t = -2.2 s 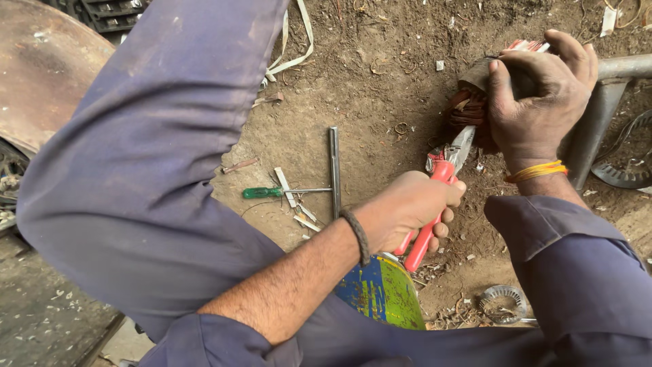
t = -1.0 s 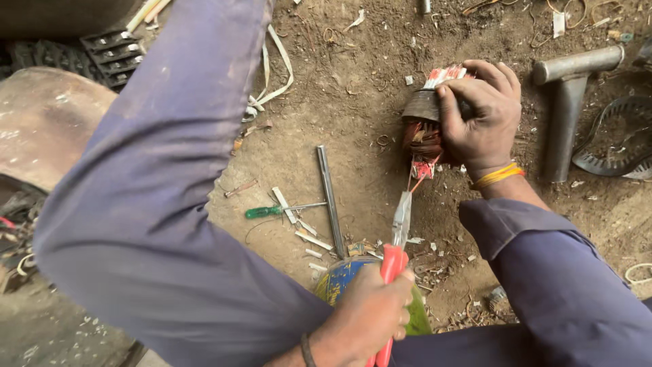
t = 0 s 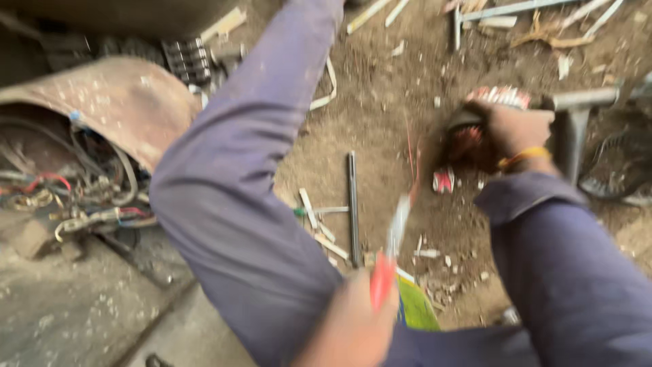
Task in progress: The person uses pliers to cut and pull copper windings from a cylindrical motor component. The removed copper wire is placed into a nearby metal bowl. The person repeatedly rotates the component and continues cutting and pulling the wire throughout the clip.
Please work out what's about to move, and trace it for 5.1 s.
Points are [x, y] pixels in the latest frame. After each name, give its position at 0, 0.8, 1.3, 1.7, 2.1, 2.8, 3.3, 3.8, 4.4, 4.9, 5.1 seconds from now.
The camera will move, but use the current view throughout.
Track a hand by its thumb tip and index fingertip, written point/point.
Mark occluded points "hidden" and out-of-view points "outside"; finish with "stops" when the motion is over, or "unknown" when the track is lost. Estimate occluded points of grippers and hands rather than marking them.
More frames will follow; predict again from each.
red-handled pliers: [387, 265] [447, 203] [436, 212] [441, 211] [427, 229] [450, 221] [464, 228] [436, 208] [436, 210] [438, 201] [440, 201]
cylindrical motor stator with copper windings: [481, 124] [483, 131] [465, 131] [463, 129] [481, 141] [492, 153] [512, 183] [508, 175] [508, 174] [503, 175] [501, 175]
left hand: [383, 286]/[380, 280] [449, 224]/[448, 224] [452, 230]/[447, 228] [451, 233]/[448, 243] [428, 258]/[427, 259] [450, 244]/[446, 250] [455, 242]/[450, 224] [422, 235]/[415, 208] [430, 226]/[417, 212] [429, 212]/[417, 195] [430, 213]/[419, 190]
right hand: [470, 95]/[493, 114] [478, 114]/[495, 129] [448, 117]/[453, 119] [452, 112]/[455, 112] [504, 126]/[496, 112] [499, 174]/[499, 152] [543, 167]/[550, 153] [544, 168]/[538, 143] [538, 172]/[526, 151] [530, 175]/[519, 156] [528, 176]/[515, 158]

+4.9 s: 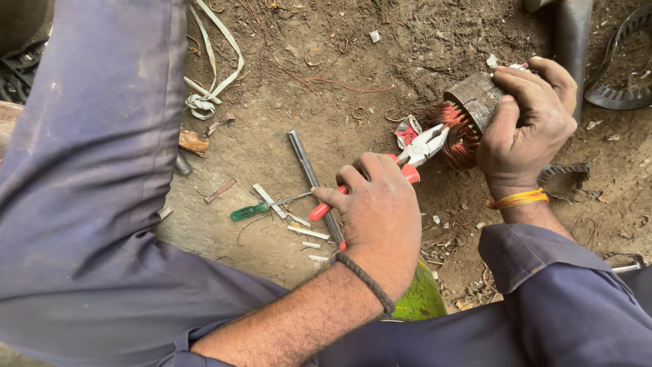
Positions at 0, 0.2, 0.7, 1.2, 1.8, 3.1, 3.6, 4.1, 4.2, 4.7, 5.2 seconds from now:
red-handled pliers: [397, 168] [398, 171] [407, 185] [417, 202] [422, 201] [416, 165] [398, 152] [457, 182] [457, 188] [441, 202] [439, 206]
cylindrical motor stator with copper windings: [477, 112] [475, 111] [473, 110] [470, 106] [468, 103] [466, 102] [453, 91] [481, 82] [487, 81] [469, 89] [468, 89]
left hand: [388, 186]/[371, 167] [388, 189]/[368, 163] [401, 199]/[386, 187] [414, 244]/[393, 211] [428, 241]/[397, 211] [422, 207]/[405, 176] [397, 179]/[391, 172] [462, 214]/[445, 203] [463, 214]/[447, 217] [446, 233]/[438, 235] [449, 235]/[439, 232]
right hand: [514, 104]/[495, 80] [511, 105]/[492, 83] [487, 91]/[484, 85] [490, 85]/[480, 77] [480, 97]/[477, 80] [486, 61]/[480, 55] [451, 83]/[471, 67] [482, 87]/[503, 62] [473, 96]/[502, 63] [448, 101]/[471, 71] [448, 93]/[473, 60]

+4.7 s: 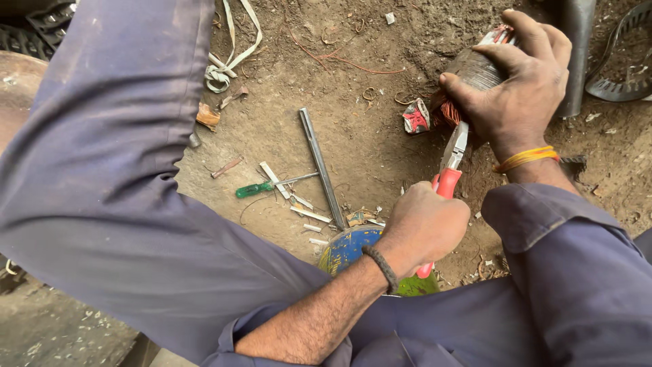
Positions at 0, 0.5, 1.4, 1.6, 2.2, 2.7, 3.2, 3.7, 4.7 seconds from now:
red-handled pliers: [446, 181] [444, 185] [411, 166] [413, 162] [425, 172] [436, 172] [445, 169] [453, 291] [454, 186]
cylindrical motor stator with copper windings: [477, 76] [476, 77] [469, 86] [471, 85] [471, 90] [479, 81] [477, 81] [488, 70] [482, 74]
left hand: [450, 210]/[442, 215] [453, 211]/[442, 212] [407, 192]/[394, 188] [409, 190]/[399, 189] [427, 197]/[408, 190] [437, 199]/[420, 187] [450, 206]/[425, 187] [440, 252]/[433, 255] [445, 224]/[432, 233]
right hand: [457, 87]/[480, 59] [457, 80]/[482, 50] [485, 71]/[475, 63] [481, 66]/[477, 64] [463, 86]/[474, 70] [486, 76]/[485, 64] [481, 61]/[485, 57] outside/[535, 9] [520, 18]/[524, 28]

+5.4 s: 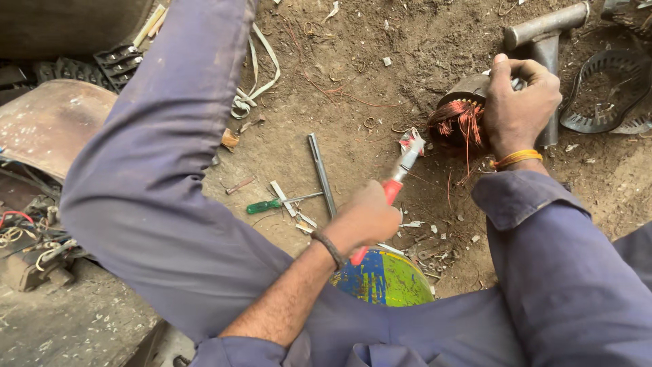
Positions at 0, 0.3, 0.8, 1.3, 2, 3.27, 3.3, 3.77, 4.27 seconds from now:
red-handled pliers: [390, 191] [439, 205] [447, 204] [360, 278] [446, 198] [433, 223] [432, 222] [388, 340] [372, 218]
left hand: [391, 216]/[383, 208] [424, 233]/[415, 239] [434, 236]/[424, 244] [379, 303]/[368, 310] [449, 217]/[430, 235] [438, 239]/[418, 241] [436, 239]/[417, 242] [404, 323]/[387, 327] [375, 239]/[374, 245]
right hand: [503, 57]/[500, 67] [501, 59]/[498, 69] [496, 61]/[499, 71] [490, 64]/[501, 69] [487, 65]/[498, 74] [495, 52]/[490, 73] [495, 52]/[490, 71] [498, 49]/[501, 70] [487, 52]/[489, 67]

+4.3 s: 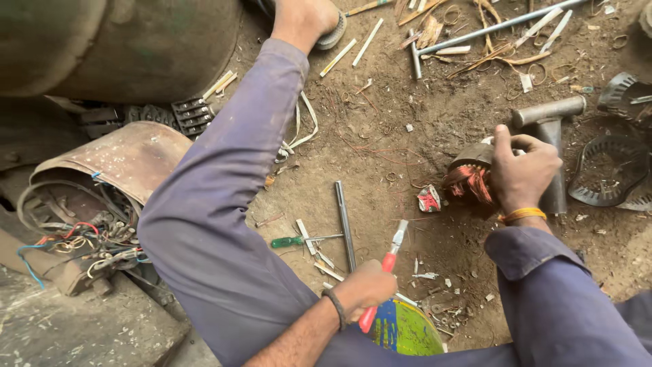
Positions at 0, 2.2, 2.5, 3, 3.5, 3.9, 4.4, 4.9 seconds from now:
red-handled pliers: [387, 265] [315, 127] [276, 113] stops
cylindrical motor stator with copper windings: [477, 171] [505, 217] [505, 217] [503, 219] [501, 221] [494, 214] [495, 213] [491, 209]
metal bowl of copper wire: hidden hidden outside [313, 16] [315, 55] stops
left hand: [389, 286]/[387, 292] [317, 141]/[306, 129] [292, 127]/[272, 119] [291, 129]/[272, 117] [374, 150]/[372, 139] [415, 142]/[410, 138] [420, 203]/[429, 188] [425, 195]/[433, 177]

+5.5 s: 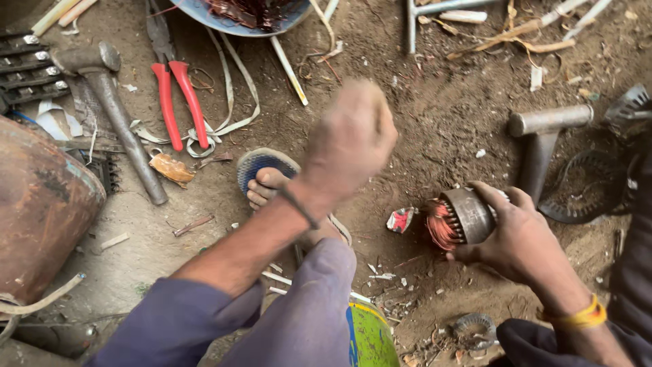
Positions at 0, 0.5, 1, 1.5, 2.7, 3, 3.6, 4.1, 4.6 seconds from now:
red-handled pliers: [171, 75] [171, 75] [171, 75] [171, 72] [359, 176] [369, 192] [397, 211] [406, 198] [362, 201]
cylindrical motor stator with copper windings: [466, 216] [464, 130] [453, 111] [459, 119] [459, 115] [458, 117] [452, 110] [461, 103] [468, 144]
left hand: [377, 111]/[371, 108] [244, 165]/[236, 155] [301, 237]/[288, 238] [203, 107]/[156, 93] [310, 226]/[334, 186] [335, 224]/[338, 194] [378, 253]/[361, 220] [388, 240]/[374, 214] [351, 230]/[343, 218]
right hand: [449, 260]/[475, 177] [456, 161]/[483, 80] [488, 93]/[475, 77] [505, 91]/[492, 86] [500, 64]/[492, 78] [471, 74]/[481, 89] [488, 79]/[483, 71] [482, 51]/[493, 46] [501, 141]/[511, 116]

